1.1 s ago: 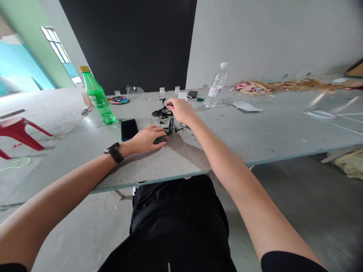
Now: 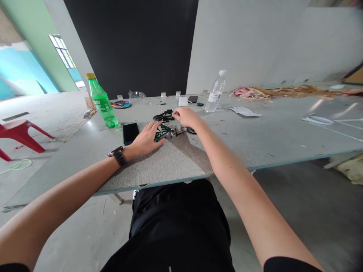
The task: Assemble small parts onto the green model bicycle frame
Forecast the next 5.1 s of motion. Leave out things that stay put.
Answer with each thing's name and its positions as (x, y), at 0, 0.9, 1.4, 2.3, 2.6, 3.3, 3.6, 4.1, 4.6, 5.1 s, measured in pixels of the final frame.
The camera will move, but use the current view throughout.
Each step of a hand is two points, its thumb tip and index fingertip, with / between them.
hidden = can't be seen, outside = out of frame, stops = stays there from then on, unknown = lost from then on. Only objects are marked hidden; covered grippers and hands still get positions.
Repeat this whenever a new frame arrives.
green model bicycle frame: (163, 132) (163, 137) (164, 137) (166, 135) (166, 135) (150, 134) (150, 134) (150, 134) (151, 134) (153, 132)
left hand: (165, 139)/(164, 122) (162, 129)/(163, 130) (164, 131)/(161, 122) (169, 145)/(166, 125) (165, 143)/(165, 125) (155, 123)/(156, 120) (154, 121)/(155, 124) (154, 121)/(158, 123) (153, 120)/(151, 116) (157, 123)/(158, 113)
right hand: (173, 114)/(173, 116) (179, 124)/(175, 123) (176, 120)/(175, 120) (178, 120)/(180, 120) (178, 120)/(180, 121) (174, 120)/(173, 121) (167, 130)/(165, 130) (171, 136)/(173, 133) (168, 108)/(166, 111) (165, 108)/(164, 109)

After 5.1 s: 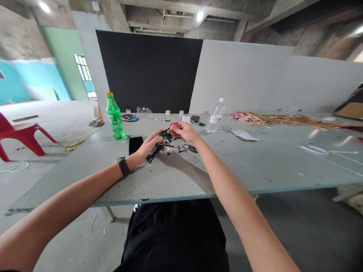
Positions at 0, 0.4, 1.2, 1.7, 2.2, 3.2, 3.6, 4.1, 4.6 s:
right hand: (170, 126)/(170, 127) (169, 128)/(169, 129) (167, 130)/(164, 126) (167, 131)/(164, 130) (167, 132)/(163, 132) (167, 132)/(163, 136) (166, 134)/(162, 137) (167, 134)/(163, 137) (166, 134)/(161, 135)

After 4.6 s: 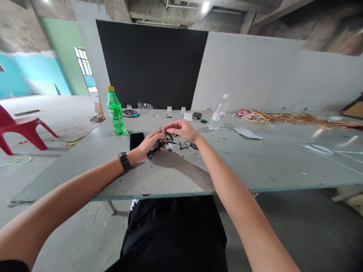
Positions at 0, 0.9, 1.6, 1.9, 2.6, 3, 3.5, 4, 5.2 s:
right hand: (167, 131)/(163, 131) (191, 169)/(191, 163) (170, 124)/(168, 126) (168, 125)/(167, 123) (165, 129)/(163, 128) (166, 128)/(164, 128) (167, 128)/(164, 129) (167, 131)/(164, 130) (167, 132)/(165, 129)

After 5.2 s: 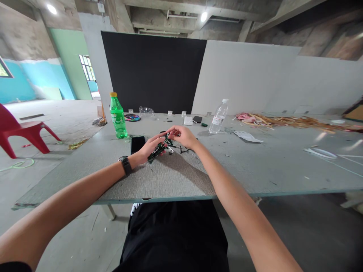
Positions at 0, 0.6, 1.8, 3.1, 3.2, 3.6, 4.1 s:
left hand: (165, 138)/(168, 133) (165, 137)/(168, 133) (164, 137)/(167, 136) (165, 138)/(168, 138) (164, 138)/(167, 138) (165, 138)/(168, 139) (165, 138)/(167, 141)

